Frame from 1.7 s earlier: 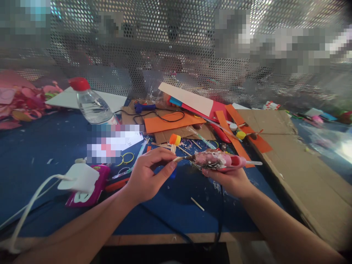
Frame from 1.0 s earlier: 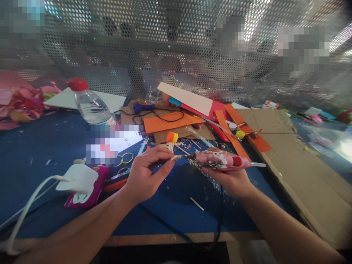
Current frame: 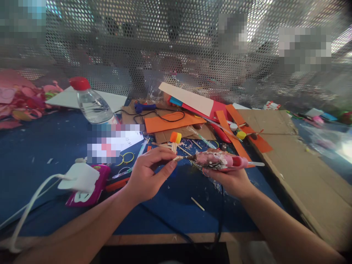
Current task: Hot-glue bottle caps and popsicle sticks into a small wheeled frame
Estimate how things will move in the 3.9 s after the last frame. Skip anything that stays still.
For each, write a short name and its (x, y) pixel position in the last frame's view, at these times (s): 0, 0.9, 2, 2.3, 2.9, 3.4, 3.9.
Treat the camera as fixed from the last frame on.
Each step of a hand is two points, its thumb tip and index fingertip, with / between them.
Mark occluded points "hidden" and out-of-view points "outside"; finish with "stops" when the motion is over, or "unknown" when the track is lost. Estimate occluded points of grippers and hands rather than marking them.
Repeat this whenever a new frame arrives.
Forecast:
pink hot glue gun: (220, 161) (224, 163) (222, 165) (221, 161) (226, 162) (225, 167) (226, 166)
stick frame with bottle cap wheels: (174, 150) (176, 152) (177, 152) (178, 153) (182, 157) (187, 162) (190, 167)
left hand: (176, 161)/(180, 162) (180, 164)/(183, 164) (177, 163)/(181, 164) (178, 165)/(181, 165) (183, 173)/(191, 170) (188, 176)/(193, 178) (192, 176)/(191, 180)
right hand: (203, 167)/(195, 163) (204, 169)/(200, 167) (204, 171)/(197, 169) (203, 167)/(196, 163) (205, 169)/(198, 162) (205, 179)/(205, 178) (205, 175)/(207, 184)

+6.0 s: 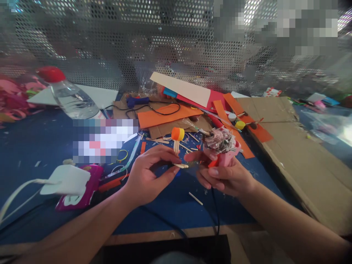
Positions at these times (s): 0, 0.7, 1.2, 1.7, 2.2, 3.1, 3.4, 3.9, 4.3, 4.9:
pink hot glue gun: (223, 145) (222, 147) (217, 156) (218, 160) (218, 154) (214, 153) (214, 151) (215, 151) (216, 150) (220, 151)
stick frame with bottle cap wheels: (177, 150) (177, 149) (178, 151) (178, 151) (179, 153) (185, 160) (187, 162) (185, 158) stops
left hand: (177, 168)/(180, 165) (178, 167)/(181, 165) (178, 170)/(182, 169) (181, 171)/(183, 171) (180, 171)/(183, 170) (183, 170)/(181, 169) (187, 173)/(184, 172) (185, 170)/(184, 169) stops
right hand: (208, 172)/(210, 165) (208, 175)/(207, 170) (200, 180)/(187, 167) (200, 184)/(189, 176) (200, 176)/(188, 167) (190, 174)/(189, 164) (188, 173)/(188, 165) (189, 169)/(189, 166) (189, 169)/(191, 165) (193, 165)/(193, 164)

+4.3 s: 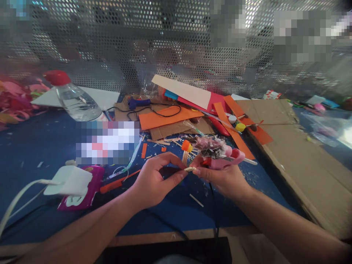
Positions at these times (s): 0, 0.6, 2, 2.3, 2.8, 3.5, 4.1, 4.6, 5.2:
pink hot glue gun: (217, 152) (220, 153) (221, 155) (221, 158) (219, 158) (223, 158) (222, 159) (220, 160) (228, 154)
left hand: (186, 172)/(185, 171) (186, 172)/(185, 170) (182, 169)/(183, 169) (184, 171)/(183, 170) (186, 174)/(183, 174) (188, 178)/(184, 177) (188, 178)/(183, 177) (189, 175)/(183, 175) (184, 166)/(183, 163)
right hand: (191, 170)/(192, 167) (195, 167)/(194, 166) (194, 169)/(190, 163) (194, 169)/(186, 160) (193, 171)/(188, 166) (191, 169)/(196, 166) (192, 166)/(194, 166) (191, 165)/(190, 164) (200, 159)/(194, 159)

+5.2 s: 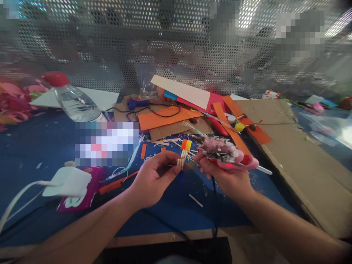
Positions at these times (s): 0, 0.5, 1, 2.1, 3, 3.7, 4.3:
pink hot glue gun: (227, 154) (225, 159) (226, 163) (225, 166) (227, 161) (226, 165) (224, 166)
stick frame with bottle cap wheels: (183, 157) (177, 154) (177, 158) (184, 164) (185, 167) (187, 171) (188, 177)
left hand: (183, 167)/(182, 163) (178, 173)/(187, 175) (178, 175)/(187, 179) (190, 181)/(187, 181) (189, 181)/(183, 180) (192, 184)/(183, 184) (197, 187)/(183, 187)
right hand: (199, 159)/(194, 159) (197, 164)/(195, 162) (195, 172)/(195, 167) (192, 178)/(195, 176) (196, 171)/(196, 166) (196, 172)/(197, 170) (194, 173)/(200, 169)

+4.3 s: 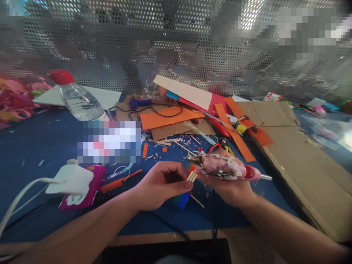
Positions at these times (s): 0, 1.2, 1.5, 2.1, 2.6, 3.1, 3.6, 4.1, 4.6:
pink hot glue gun: (227, 167) (237, 150) (241, 145) (235, 148) (230, 146) (223, 152) (227, 148) (230, 146) (222, 150)
stick frame with bottle cap wheels: (191, 177) (191, 178) (188, 171) (182, 162) (185, 167) (188, 173) (188, 171) (183, 170) (168, 154)
left hand: (200, 187)/(186, 187) (196, 196)/(187, 190) (191, 189)/(185, 184) (181, 181)/(179, 178) (180, 186)/(181, 186) (179, 192)/(184, 193) (178, 191)/(183, 193) (176, 184)/(181, 184) (170, 162)/(170, 162)
right hand: (197, 173)/(203, 170) (211, 154)/(210, 160) (215, 148)/(218, 153) (209, 154)/(212, 163) (208, 153)/(208, 155) (194, 164)/(198, 155) (203, 151)/(199, 154) (213, 148)/(212, 155) (209, 157)/(207, 164)

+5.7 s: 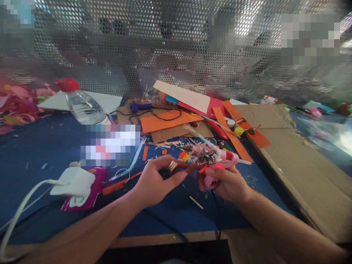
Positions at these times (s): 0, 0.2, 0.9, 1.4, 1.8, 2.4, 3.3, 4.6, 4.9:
pink hot glue gun: (213, 159) (212, 162) (219, 153) (215, 157) (214, 157) (209, 162) (205, 161) (235, 139) (230, 148)
stick frame with bottle cap wheels: (177, 163) (174, 166) (170, 155) (168, 153) (165, 150) (165, 149) (169, 151) (166, 153) (162, 150)
left hand: (185, 173)/(185, 171) (183, 171)/(185, 172) (181, 164)/(173, 168) (171, 151)/(170, 161) (176, 157)/(170, 158) (171, 153)/(172, 155) (175, 159)/(173, 159) (173, 159)/(171, 164) (174, 160)/(171, 153)
right hand: (204, 170)/(199, 174) (203, 173)/(200, 179) (209, 164)/(203, 168) (208, 167)/(198, 170) (206, 167)/(199, 171) (202, 174)/(197, 177) (200, 171)/(196, 174) (225, 148)/(223, 147) (220, 157)/(213, 155)

